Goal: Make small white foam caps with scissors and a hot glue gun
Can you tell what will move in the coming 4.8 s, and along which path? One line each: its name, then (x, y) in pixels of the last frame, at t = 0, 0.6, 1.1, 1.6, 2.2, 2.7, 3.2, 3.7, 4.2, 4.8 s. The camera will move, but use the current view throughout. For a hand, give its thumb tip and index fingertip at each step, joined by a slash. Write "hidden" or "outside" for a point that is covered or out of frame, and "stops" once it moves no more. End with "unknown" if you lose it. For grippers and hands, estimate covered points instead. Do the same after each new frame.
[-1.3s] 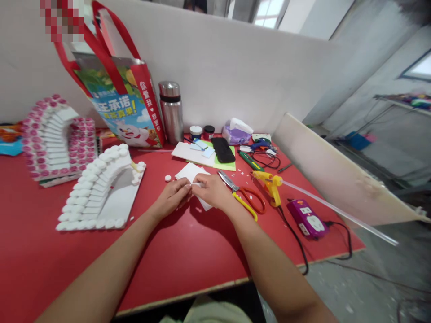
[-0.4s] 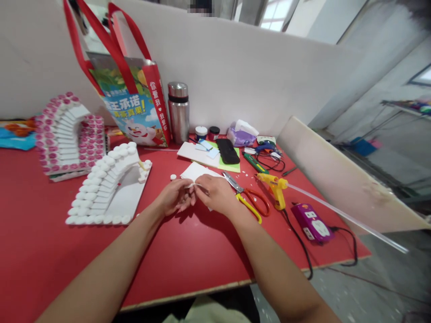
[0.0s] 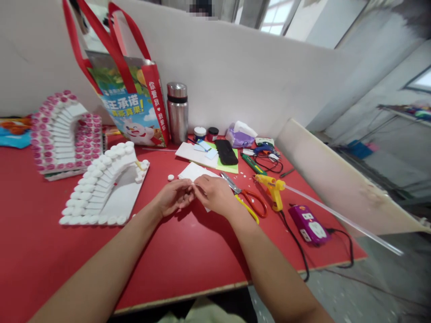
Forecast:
white tissue strip with rolled end: (193, 185) (196, 185) (203, 203) (201, 200) (203, 200) (201, 197) (203, 193) (204, 193) (200, 193) (195, 189)
left hand: (193, 182)/(190, 190) (198, 183)/(194, 190) (193, 184)/(191, 190) (193, 186)/(197, 183) (195, 182)/(200, 179) (195, 181)/(197, 180) (192, 179)/(192, 178) (194, 180)/(195, 180) stops
right hand: (194, 187)/(196, 188) (197, 184)/(199, 189) (196, 183)/(200, 193) (197, 180)/(201, 192) (197, 180)/(197, 188) (199, 172)/(200, 186) (194, 177)/(197, 181) (194, 177)/(197, 180) (195, 181)/(198, 183) (195, 181)/(196, 187)

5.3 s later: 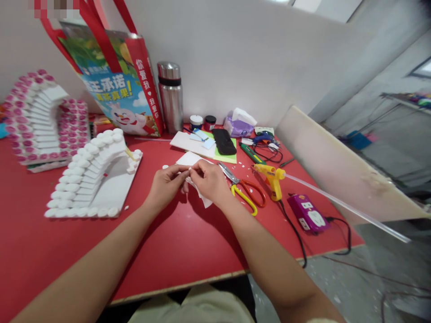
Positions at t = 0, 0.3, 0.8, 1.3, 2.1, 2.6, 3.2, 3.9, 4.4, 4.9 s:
white tissue strip with rolled end: (191, 179) (190, 179) (198, 183) (193, 187) (194, 184) (195, 185) (198, 183) (193, 181) stops

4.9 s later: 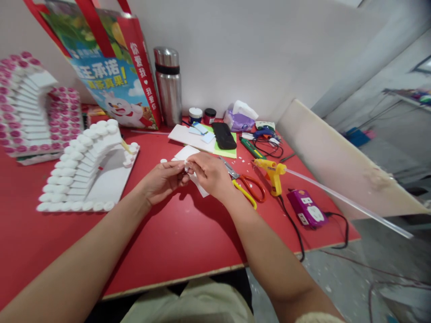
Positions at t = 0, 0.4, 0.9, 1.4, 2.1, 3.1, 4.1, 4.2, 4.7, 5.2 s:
white tissue strip with rolled end: (191, 172) (192, 172) (191, 173) (202, 173) (190, 169) (191, 168) (190, 168) (190, 167) (198, 172) (189, 167)
left hand: (188, 165)/(190, 168) (186, 165)/(187, 165) (190, 168)/(188, 164) (189, 164)/(189, 164) (187, 163)/(186, 162) (187, 162)/(191, 158) (190, 166)/(191, 164) (190, 164)/(190, 163) stops
right hand: (190, 163)/(187, 169) (188, 162)/(185, 168) (189, 163)/(192, 168) (194, 152)/(191, 163) (184, 162)/(190, 168) (186, 160)/(189, 166) (186, 164)/(191, 171) (186, 160)/(191, 169) (191, 161)/(188, 164) (190, 163)/(193, 177)

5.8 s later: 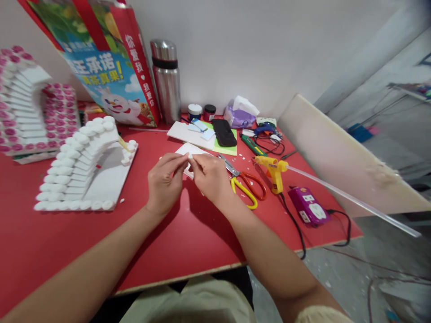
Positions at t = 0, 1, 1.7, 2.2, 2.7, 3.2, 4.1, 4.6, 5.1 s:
white tissue strip with rolled end: (189, 162) (189, 162) (191, 160) (188, 161) (197, 167) (188, 164) (185, 162) (189, 162) (190, 160)
right hand: (189, 159)/(189, 172) (187, 159)/(190, 163) (191, 157)/(191, 166) (188, 160)/(188, 168) (192, 154)/(188, 161) (187, 160)/(187, 167) (186, 156)/(185, 164) (189, 156)/(189, 164) (189, 160)/(188, 167)

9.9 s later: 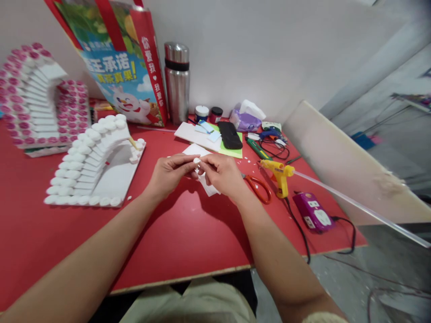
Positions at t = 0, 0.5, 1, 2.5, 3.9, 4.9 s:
left hand: (199, 164)/(200, 159) (198, 163)/(199, 159) (193, 158)/(195, 155) (194, 161)/(196, 160) (197, 160)/(198, 157) (198, 167)/(194, 163)
right hand: (198, 163)/(198, 173) (200, 162)/(201, 169) (202, 152)/(195, 156) (193, 163)/(195, 167) (196, 159)/(200, 166) (200, 167)/(198, 170)

